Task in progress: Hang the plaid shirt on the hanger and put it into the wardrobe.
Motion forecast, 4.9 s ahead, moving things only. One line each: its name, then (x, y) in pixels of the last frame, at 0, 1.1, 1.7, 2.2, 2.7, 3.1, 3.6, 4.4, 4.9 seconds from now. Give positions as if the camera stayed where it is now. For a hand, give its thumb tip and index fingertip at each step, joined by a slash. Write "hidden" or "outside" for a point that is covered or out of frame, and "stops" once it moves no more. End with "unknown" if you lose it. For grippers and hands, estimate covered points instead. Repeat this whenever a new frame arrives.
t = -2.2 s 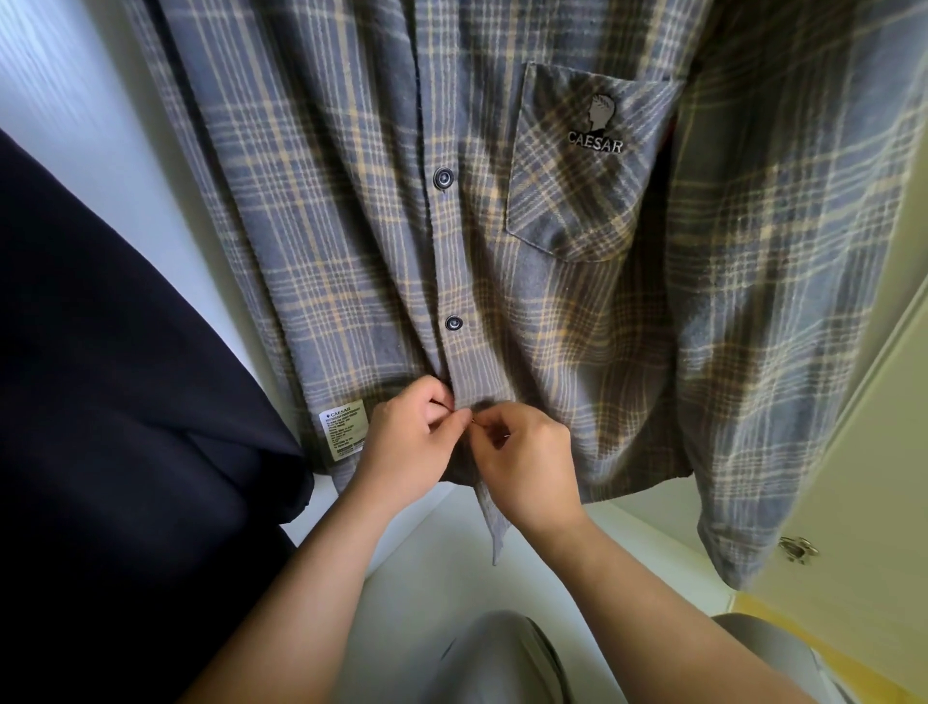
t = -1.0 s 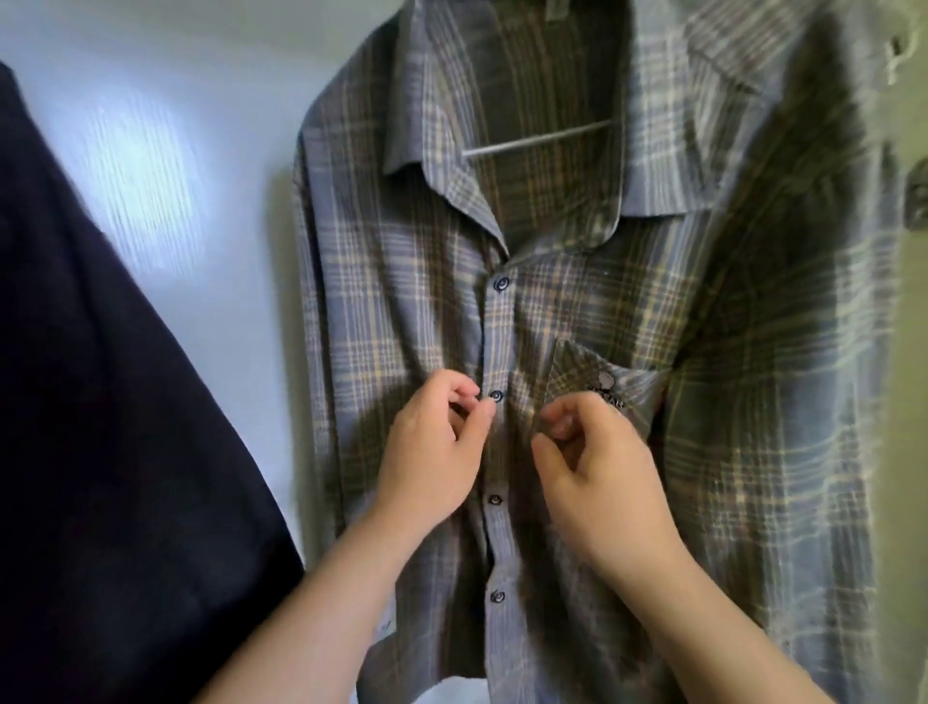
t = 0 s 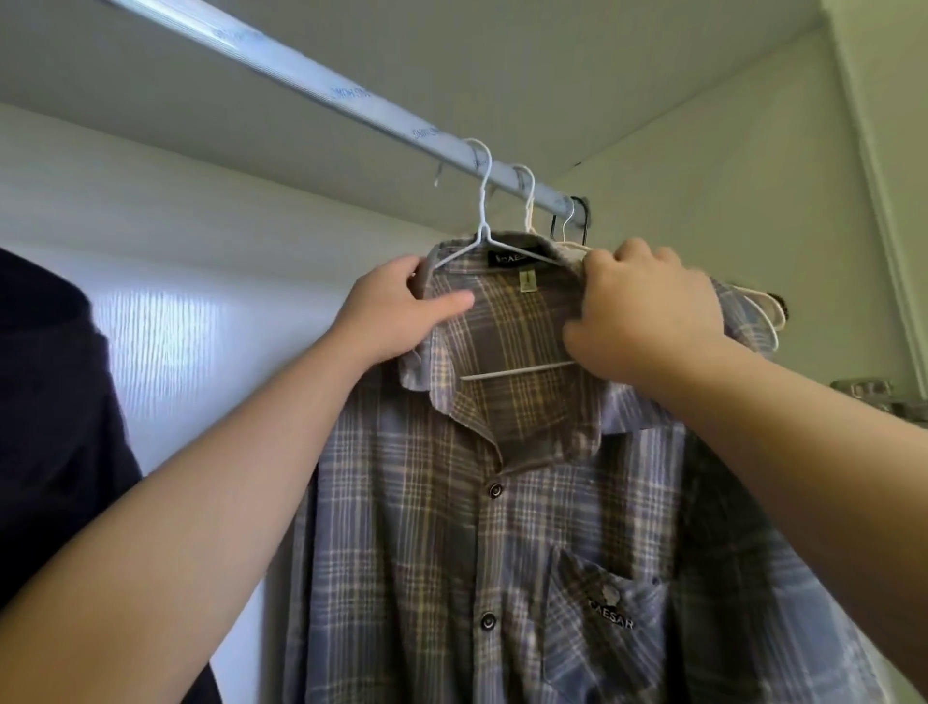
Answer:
gray plaid shirt: (529, 523) (517, 502) (512, 495) (508, 508) (505, 489) (541, 492) (542, 494) (526, 505) (506, 512)
white wire hanger: (484, 247) (484, 245) (480, 242) (476, 243) (473, 241) (470, 239) (467, 241) stops
left hand: (468, 292)/(447, 285) (328, 327)/(352, 330) (333, 330)/(343, 336) (571, 281)/(523, 339) (583, 240)/(551, 271) (595, 230)/(555, 273) (568, 223)/(542, 265) (541, 246)/(547, 243) (519, 264)/(552, 248)
right hand: (564, 309)/(593, 284) (639, 274)/(649, 265) (700, 284)/(709, 276) (633, 374)/(684, 340) (678, 330)/(689, 337) (729, 258)/(729, 269) (732, 260)/(717, 324) (690, 265)/(682, 274) (692, 323)/(696, 311)

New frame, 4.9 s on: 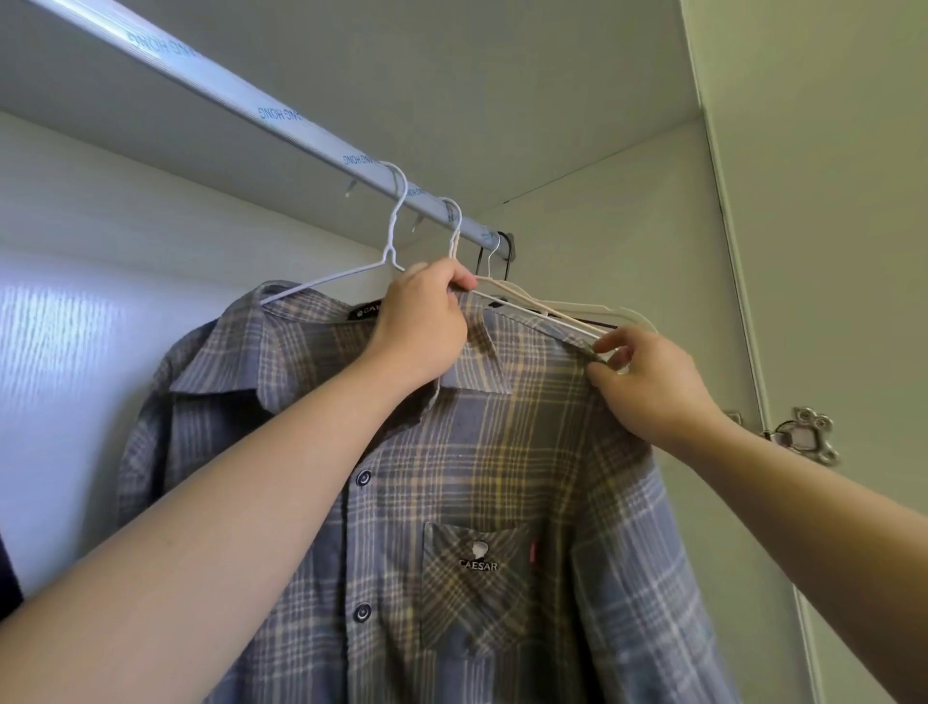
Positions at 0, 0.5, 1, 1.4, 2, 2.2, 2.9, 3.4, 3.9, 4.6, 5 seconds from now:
gray plaid shirt: (413, 530) (428, 519) (416, 522) (427, 526) (401, 532) (409, 527) (411, 509) (396, 503) (407, 504) (424, 502) (433, 504)
white wire hanger: (389, 267) (384, 265) (385, 269) (388, 270) (384, 266) (386, 268) (386, 248) (396, 266) (403, 268) stops
left hand: (440, 291)/(471, 279) (447, 284)/(476, 296) (478, 293)/(479, 308) (464, 290)/(479, 285) (441, 266)/(457, 265) (286, 278)/(305, 274) (231, 376)/(205, 338) (237, 376)/(195, 345) (223, 410)/(208, 378) (224, 385)/(222, 375) (235, 353)/(245, 358)
right hand: (590, 356)/(593, 346) (624, 345)/(619, 364) (572, 309)/(558, 351) (588, 324)/(597, 324) (528, 337)/(527, 333) (519, 327)/(528, 329) (392, 318)/(365, 263) (270, 332)/(278, 342) (326, 297)/(316, 325) (340, 327)/(339, 348) (352, 340)/(347, 355)

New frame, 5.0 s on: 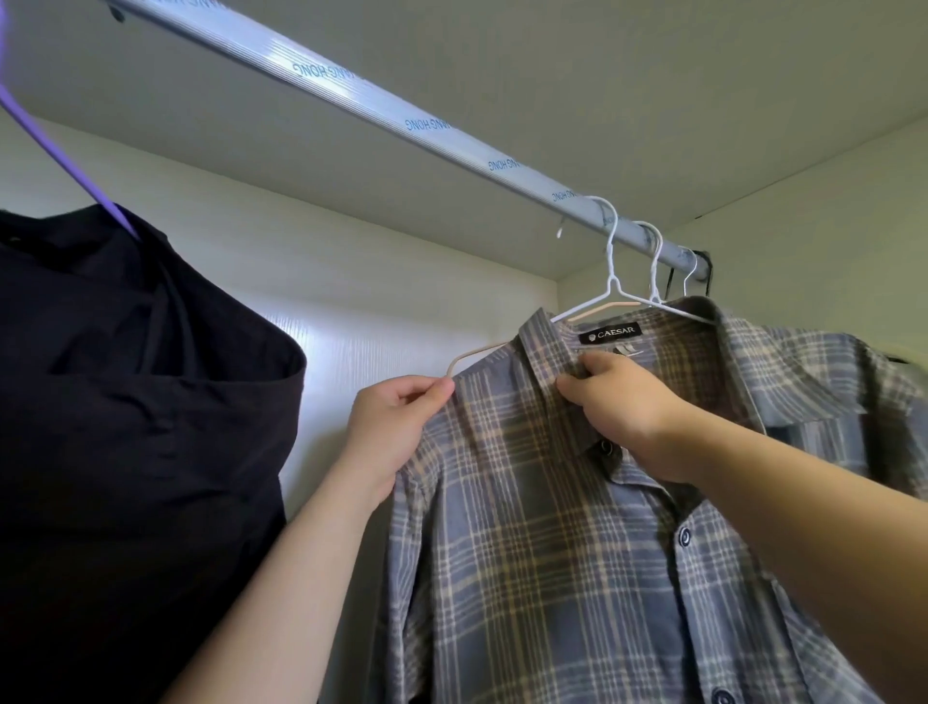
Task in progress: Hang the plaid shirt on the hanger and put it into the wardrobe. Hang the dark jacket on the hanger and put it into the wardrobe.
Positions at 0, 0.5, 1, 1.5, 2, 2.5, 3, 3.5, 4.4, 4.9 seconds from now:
gray plaid shirt: (652, 559) (661, 573) (673, 580) (681, 593) (652, 592) (676, 596) (676, 573) (523, 632) (702, 647) (702, 647)
white wire hanger: (613, 296) (608, 298) (602, 297) (602, 296) (593, 298) (600, 298) (562, 279) (397, 211) (409, 249) (409, 249)
white wire hanger: (655, 302) (655, 302) (655, 302) (655, 302) (655, 302) (655, 302) (655, 302) (655, 302) (657, 313) (701, 275)
left hand: (449, 384)/(456, 388) (490, 342)/(502, 336) (558, 294)/(524, 348) (528, 290)/(512, 334) (530, 280)/(506, 331) (607, 274)/(592, 294) (556, 279)/(563, 270) (387, 228)/(395, 195) (594, 318)/(588, 311) (680, 281)/(662, 269)
right hand: (555, 372)/(548, 388) (566, 305)/(563, 335) (699, 278)/(706, 339) (698, 270)/(708, 289) (669, 298)/(669, 337) (762, 327)/(782, 370) (713, 371)/(704, 397) (505, 364)/(525, 408) (820, 383)/(821, 385) (910, 322)/(888, 309)

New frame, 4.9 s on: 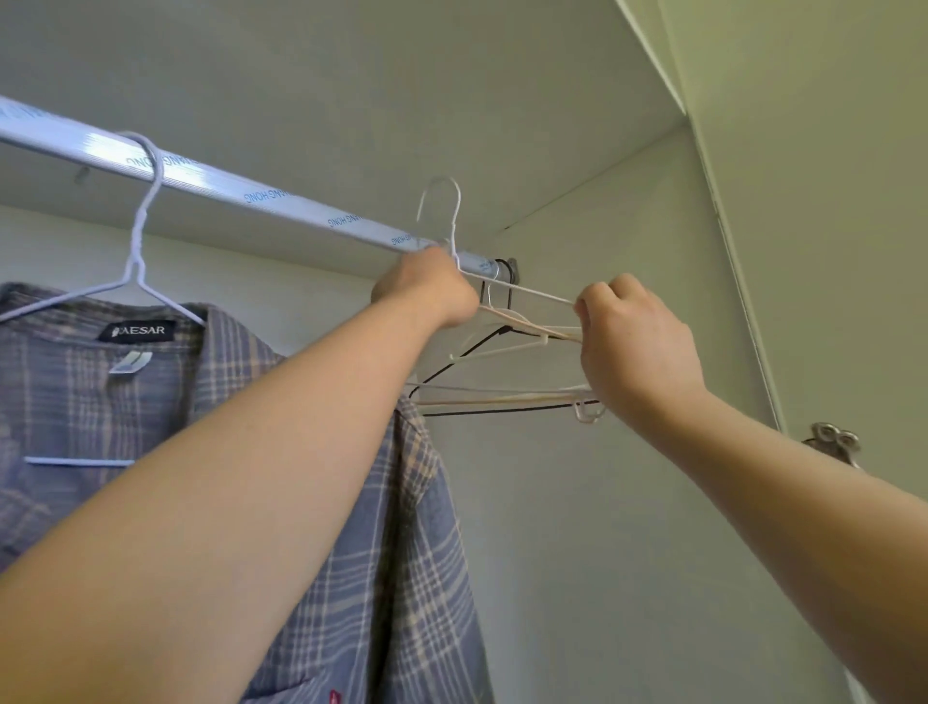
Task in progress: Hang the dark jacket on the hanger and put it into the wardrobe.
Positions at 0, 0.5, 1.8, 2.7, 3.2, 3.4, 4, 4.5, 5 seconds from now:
white wire hanger: (461, 290) (523, 303) hidden hidden hidden hidden hidden hidden hidden
left hand: (456, 294)/(446, 283) (519, 257)/(478, 249) unknown
right hand: (604, 323)/(593, 312) (711, 352)/(690, 357) unknown

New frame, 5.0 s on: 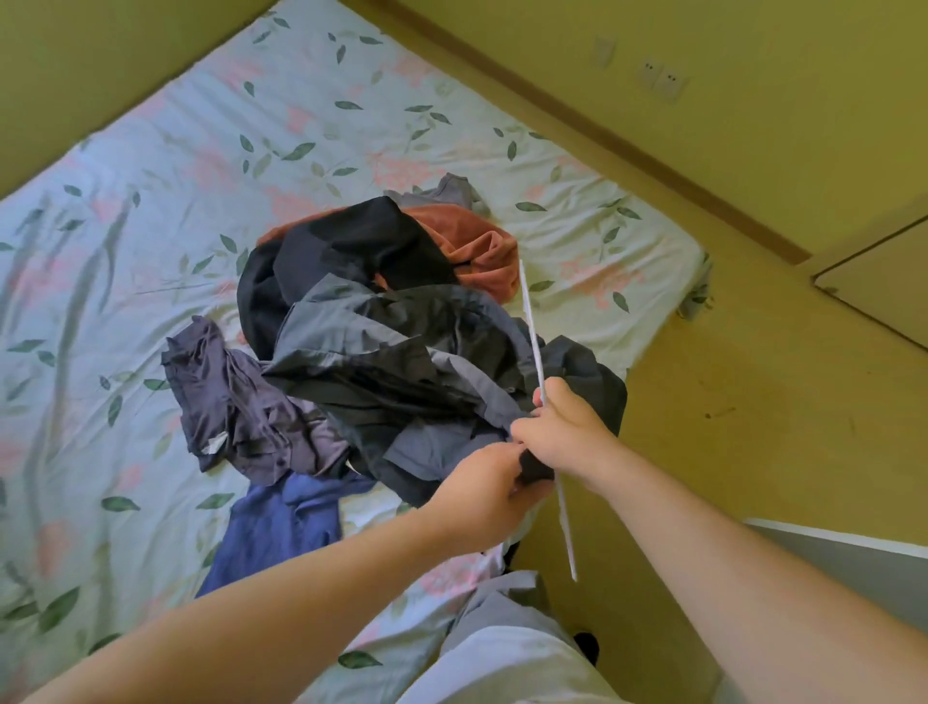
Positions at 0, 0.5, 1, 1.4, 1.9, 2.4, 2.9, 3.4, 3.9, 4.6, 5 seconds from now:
white wire hanger: (548, 414) (665, 340) outside outside outside outside outside outside outside outside outside
dark jacket: (442, 399) (482, 420) (651, 493) (831, 576) (841, 572) (823, 553) (802, 543) (813, 578) (819, 640) (865, 629) (910, 633)
left hand: (542, 484)/(545, 480) (380, 385)/(330, 381) (566, 310)/(563, 309) outside outside outside outside/(850, 274) outside outside outside outside
right hand: (515, 425)/(532, 411) (688, 380)/(678, 371) outside outside outside outside outside outside outside outside outside

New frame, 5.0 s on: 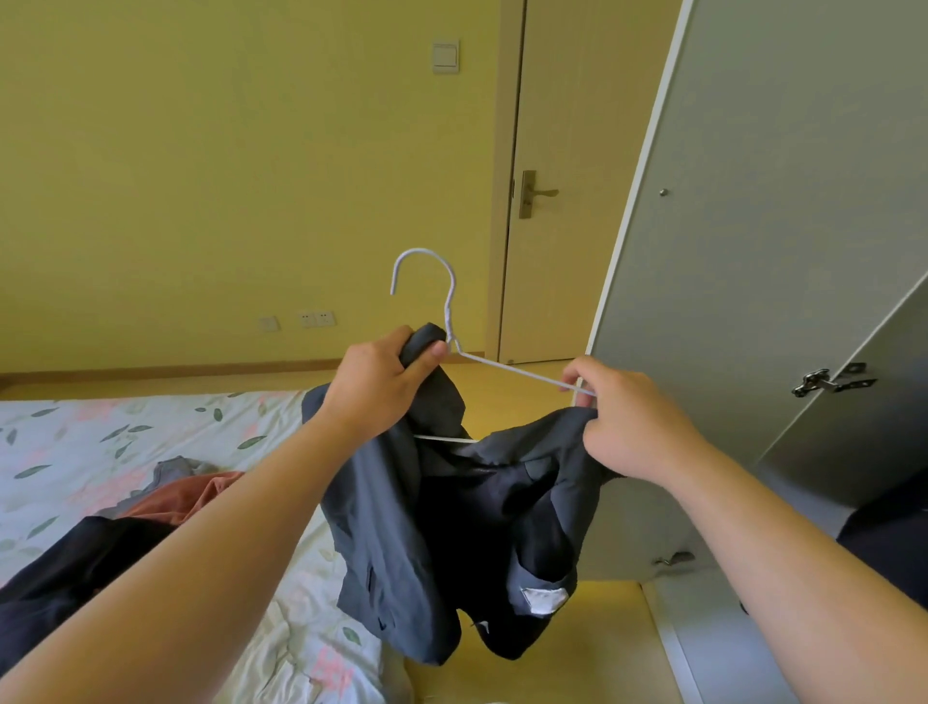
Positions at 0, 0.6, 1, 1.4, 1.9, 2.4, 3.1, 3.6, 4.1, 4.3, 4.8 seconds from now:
white wire hanger: (455, 375) (383, 329) (391, 365) (428, 385) (466, 344) (497, 343) (535, 371) (560, 339) (544, 353) (547, 358) (594, 368)
dark jacket: (464, 508) (473, 517) (481, 510) (476, 501) (458, 488) (506, 490) (519, 505) (533, 495) (563, 488) (566, 495) (572, 518)
left hand: (438, 344)/(405, 367) (353, 305)/(340, 354) (381, 318)/(334, 357) (435, 346)/(371, 372) (474, 308)/(417, 333) (505, 305)/(450, 325) (459, 235)/(439, 279) (479, 328)/(440, 338) (523, 440)/(518, 417) (538, 442)/(532, 418) (521, 433)/(527, 409)
right hand: (606, 422)/(563, 392) (608, 410)/(610, 329) (643, 400)/(618, 396) (631, 370)/(596, 354) (556, 343)/(539, 338) (579, 333)/(618, 396) (563, 371)/(582, 402) (593, 329)/(611, 366) (580, 340)/(600, 354) (582, 349)/(601, 361) (621, 367)/(634, 386)

